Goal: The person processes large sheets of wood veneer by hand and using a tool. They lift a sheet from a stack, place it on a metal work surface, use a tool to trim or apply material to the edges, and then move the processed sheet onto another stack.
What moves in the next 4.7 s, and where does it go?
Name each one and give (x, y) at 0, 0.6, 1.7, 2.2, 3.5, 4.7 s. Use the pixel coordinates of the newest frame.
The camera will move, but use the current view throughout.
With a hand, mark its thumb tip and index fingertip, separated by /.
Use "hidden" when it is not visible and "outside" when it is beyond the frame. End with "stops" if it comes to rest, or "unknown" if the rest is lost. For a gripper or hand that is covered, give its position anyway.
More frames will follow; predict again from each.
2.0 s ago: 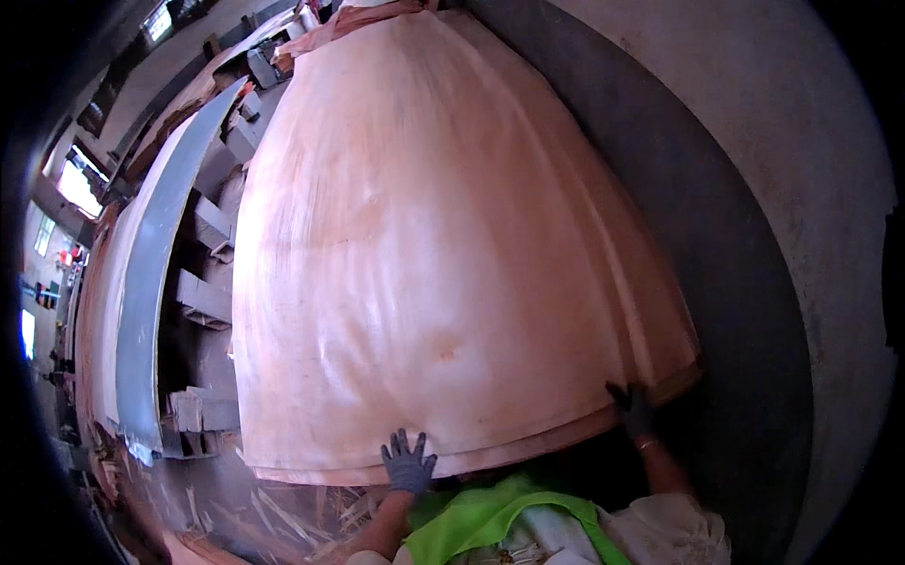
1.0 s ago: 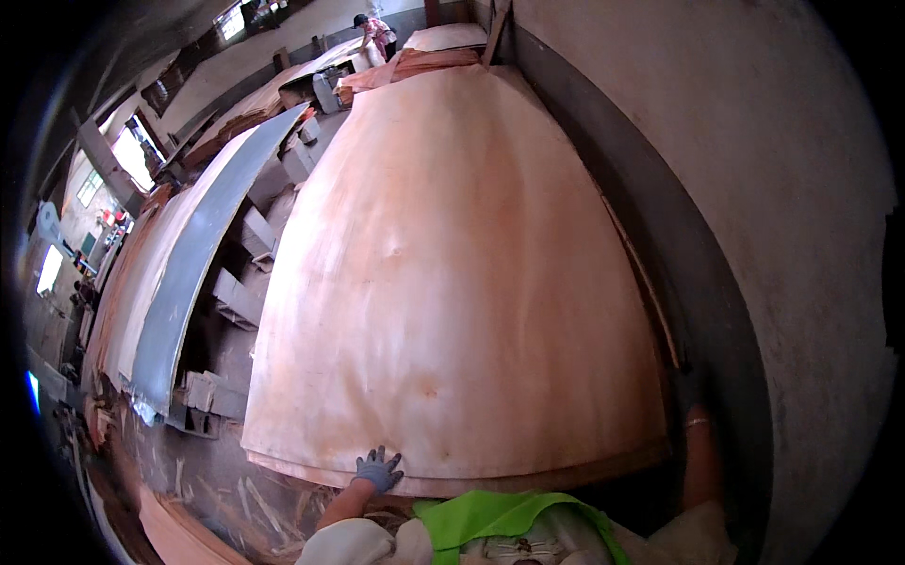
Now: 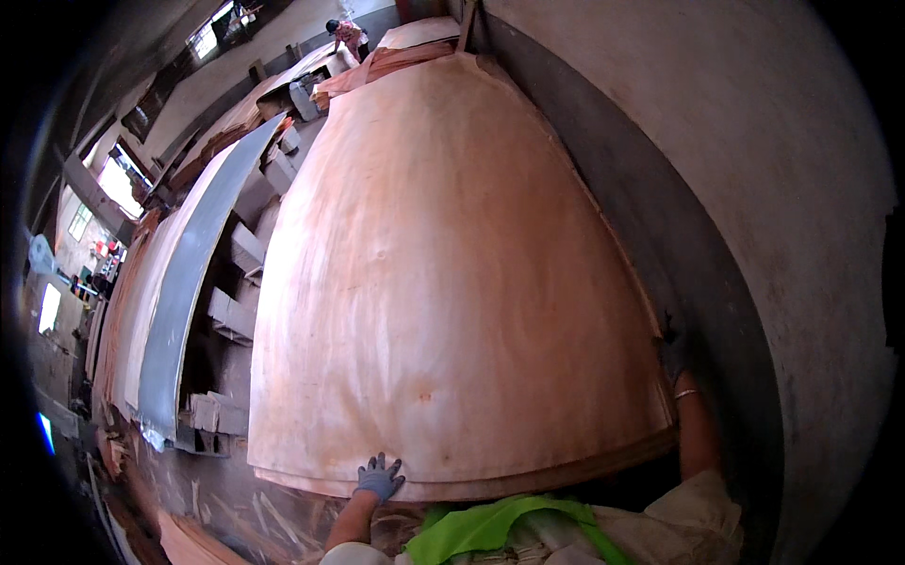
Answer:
long bamboo stick: (591, 201) (590, 201) (457, 204) (365, 228) (161, 286) (118, 390)
small utility knife: hidden (659, 383) (533, 391) (453, 424) (229, 425) (141, 399)
left hand: (404, 479)/(397, 461) (400, 479)/(394, 461) (406, 472)/(402, 454) (329, 553)/(322, 544) (221, 521)/(225, 520) (132, 463)/(133, 458)
right hand: (655, 336)/(664, 319) (643, 396)/(652, 395) (522, 396)/(518, 411) (443, 427)/(447, 441) (228, 430)/(231, 433) (141, 408)/(144, 407)

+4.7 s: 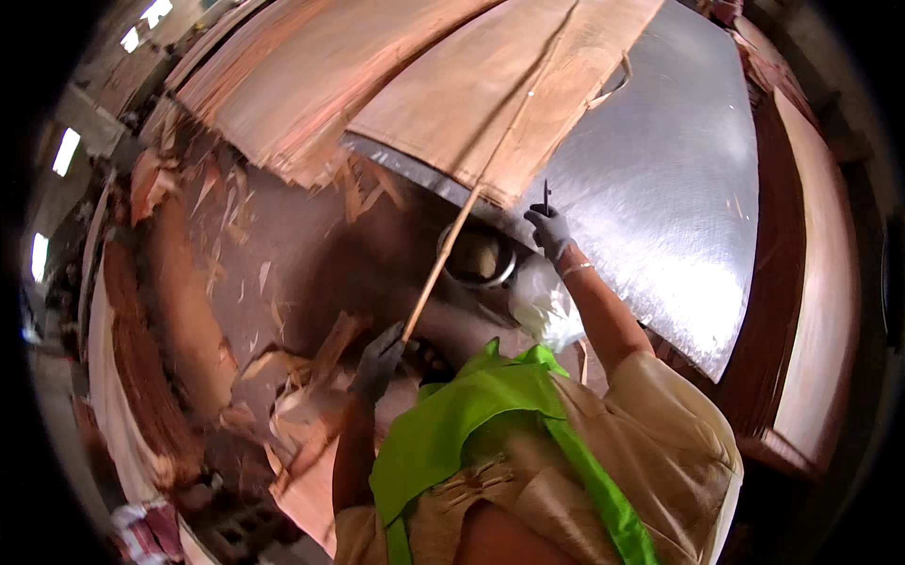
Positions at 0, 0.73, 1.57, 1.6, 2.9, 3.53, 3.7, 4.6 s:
long bamboo stick: (509, 130) (425, 85) (477, 42) (478, 41) (495, 35) (493, 14) (485, 17) hidden
small utility knife: (546, 195) (524, 175) (505, 136) (506, 138) (443, 35) (363, 89) (373, 78) outside
large pale veneer sheet: (516, 78) (516, 78) (515, 79) (515, 77) (499, 56) (498, 37) (495, 41) (474, 32)
left hand: (400, 341)/(404, 324) (302, 253)/(311, 241) (369, 138)/(381, 133) (368, 137)/(380, 132) (402, 139)/(409, 127) (404, 179)/(407, 188) (402, 170)/(401, 178) (344, 139)/(360, 145)
right hand: (528, 211)/(528, 210) (522, 196)/(527, 195) (508, 150)/(511, 148) (510, 153)/(512, 152) (436, 45)/(443, 51) (366, 96)/(373, 94) (427, 99)/(433, 103) outside

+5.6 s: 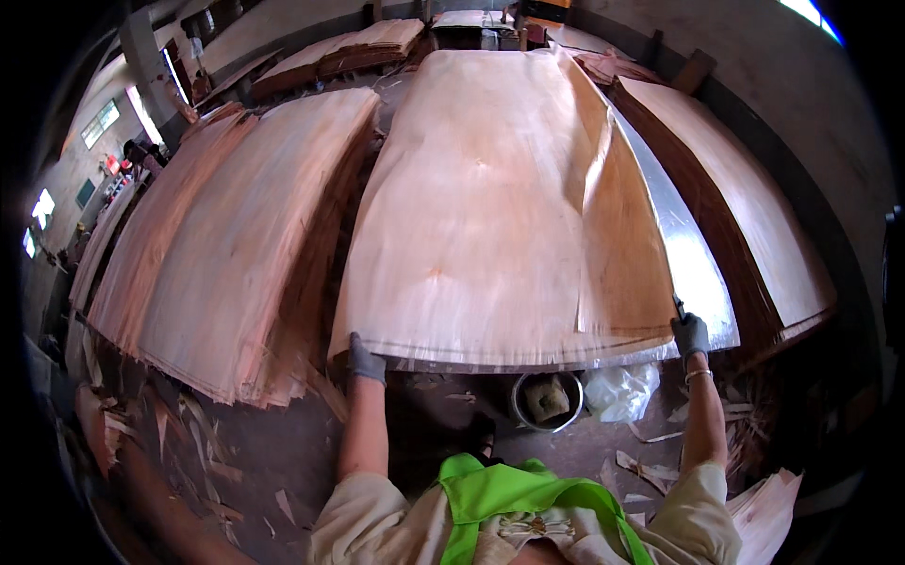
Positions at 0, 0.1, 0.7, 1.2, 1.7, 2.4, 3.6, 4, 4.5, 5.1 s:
long bamboo stick: hidden hidden (636, 215) (659, 362) (682, 240) (554, 169) stops
small utility knife: (679, 308) (678, 290) hidden hidden hidden (608, 405) outside outside outside hidden
large pale veneer sheet: (488, 198) (488, 188) (506, 173) (566, 178) (582, 209) (718, 126) stops
pink veneer sheet with a split: (764, 516) (764, 516) (764, 516) (764, 516) (764, 516) (764, 516) outside outside outside (814, 417)
left hand: (352, 329)/(366, 318) (360, 320)/(371, 311) (445, 326)/(413, 324) (490, 319)/(487, 320) (489, 322)/(480, 315) (503, 323)/(492, 313) (707, 538)/(695, 536) (761, 511)/(752, 521) (797, 493)/(796, 492) (831, 332)/(832, 316)
right hand: (674, 320)/(682, 325) (670, 303)/(675, 310) (652, 380)/(660, 385) (668, 394)/(669, 398) (713, 420)/(716, 422) (605, 416)/(604, 411) outside outside outside unknown

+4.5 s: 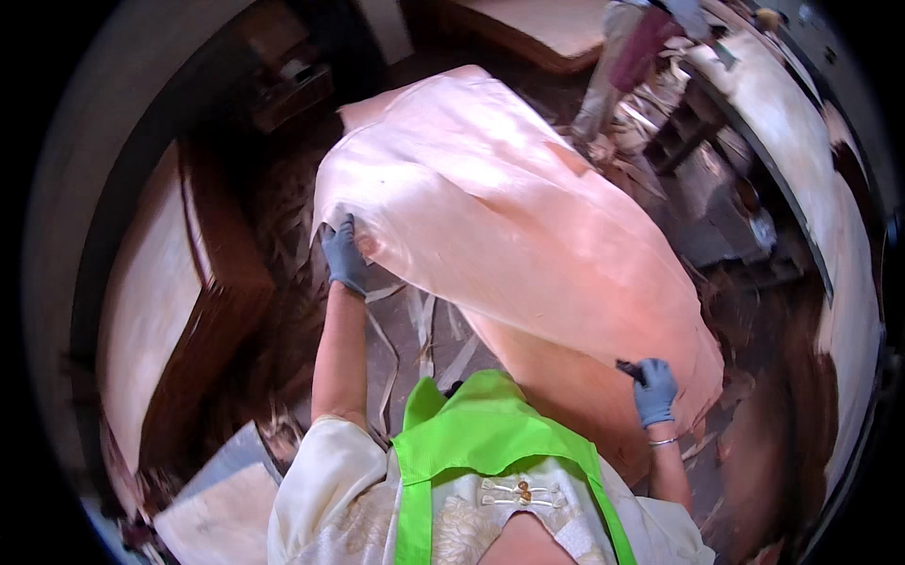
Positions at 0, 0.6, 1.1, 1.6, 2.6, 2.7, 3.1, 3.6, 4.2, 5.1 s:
small utility knife: (628, 369) (328, 122) (109, 234) (86, 378) (123, 454) (138, 456) (176, 463) (194, 459) (185, 493) (163, 507)
pink veneer sheet with a split: (516, 247) (245, 259) (147, 350) (159, 459) (131, 479) (147, 488) (185, 496) (209, 502) (233, 491) (191, 484)
left hand: (349, 213)/(349, 205) (148, 356)/(137, 358) (121, 511)/(117, 504) unknown
right hand: (642, 375)/(641, 368) (338, 117)/(325, 112) (111, 222)/(105, 227) (86, 367)/(84, 370) (121, 454)/(119, 461) (135, 455)/(134, 462) (171, 459)/(171, 460) (190, 457)/(191, 459) (185, 486)/(185, 490) (168, 498)/(171, 500)

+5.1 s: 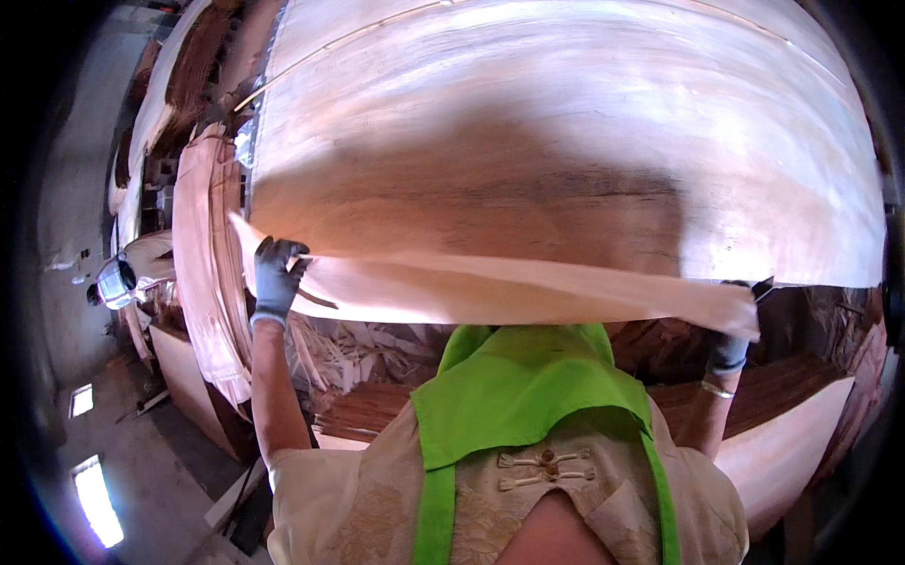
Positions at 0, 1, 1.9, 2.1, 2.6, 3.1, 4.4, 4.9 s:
small utility knife: (765, 288) (707, 171) (466, 174) (562, 164) (707, 239) (427, 200) (563, 241) (694, 210)
pink veneer sheet with a split: (502, 290) (468, 241) (487, 239) (497, 234) (500, 234) (444, 246) (500, 232) (520, 230)
left hand: (304, 261)/(300, 251) (412, 206)/(403, 192) (404, 210)/(398, 195) (400, 211)/(396, 194) (401, 209)/(397, 196) (413, 210)/(403, 189) (427, 219)/(428, 194) (423, 218)/(422, 198)
right hand: (722, 297)/(720, 291) (695, 185)/(708, 172) (487, 176)/(489, 173) (578, 165)/(576, 161) (711, 249)/(707, 236) (437, 217)/(444, 211) (560, 245)/(573, 238) (715, 209)/(709, 200)

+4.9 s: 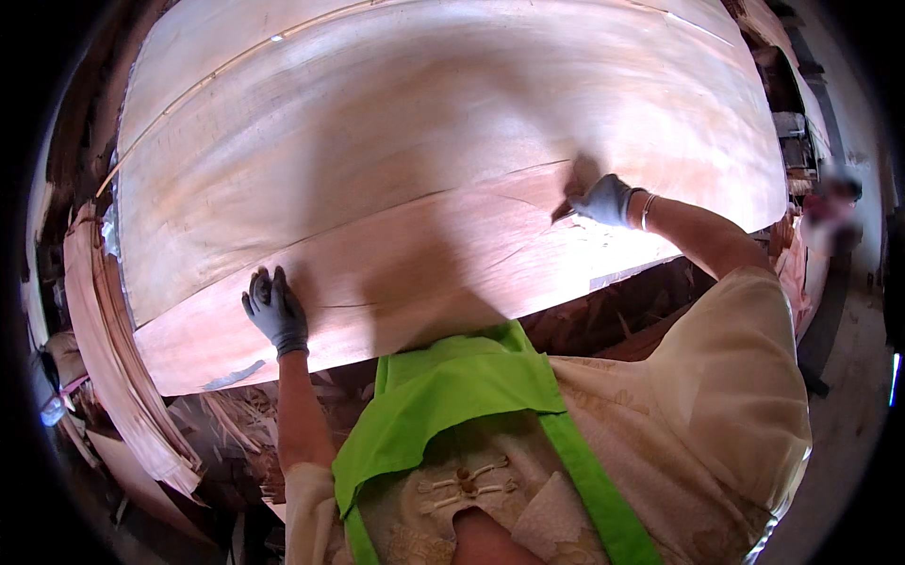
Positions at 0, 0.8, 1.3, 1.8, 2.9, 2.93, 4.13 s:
small utility knife: (563, 212) (576, 157) (517, 182) (456, 210) (464, 202) (468, 201) (383, 361)
pink veneer sheet with a split: (382, 275) (387, 283) (378, 285) (338, 296) (294, 373) (296, 371) (304, 396)
thin veneer offcut strip: (495, 181) (476, 162) (693, 335) hidden hidden hidden hidden
left hand: (284, 287)/(279, 267) (283, 286)/(279, 265) (286, 286)/(282, 265) (293, 284)/(284, 263) (268, 386)/(264, 367) (266, 385)/(262, 365) (241, 455)/(238, 453)
right hand: (585, 207)/(578, 199) (579, 166)/(580, 161) (644, 357)/(647, 349) (457, 234)/(468, 225) (460, 233)/(473, 219) (461, 232)/(474, 217) (376, 375)/(381, 357)

